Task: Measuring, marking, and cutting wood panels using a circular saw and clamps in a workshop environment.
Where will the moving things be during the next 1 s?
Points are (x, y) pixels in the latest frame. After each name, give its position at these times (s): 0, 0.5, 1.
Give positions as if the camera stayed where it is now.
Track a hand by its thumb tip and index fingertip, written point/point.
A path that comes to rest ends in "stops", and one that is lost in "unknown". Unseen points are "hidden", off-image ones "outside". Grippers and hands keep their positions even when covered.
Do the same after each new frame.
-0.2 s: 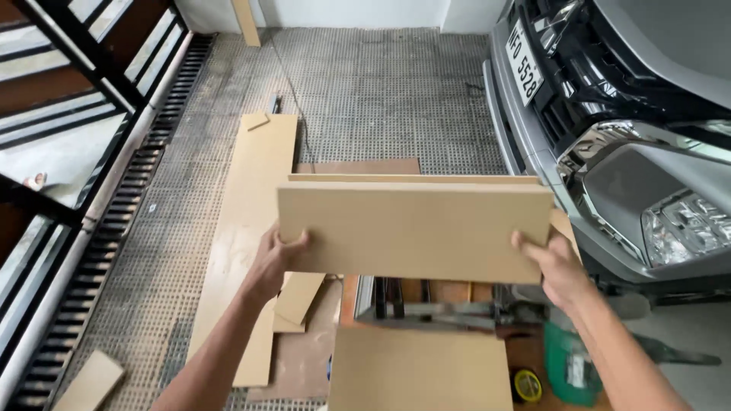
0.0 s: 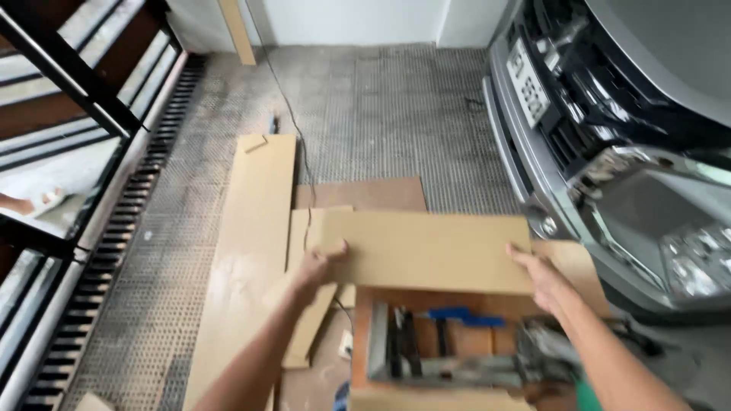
stack of rectangular MDF panels: (420, 251) (429, 253) (494, 382)
left hand: (347, 246)/(351, 251) (366, 272)/(352, 255) outside
right hand: (509, 247)/(500, 249) (501, 273)/(514, 259) outside

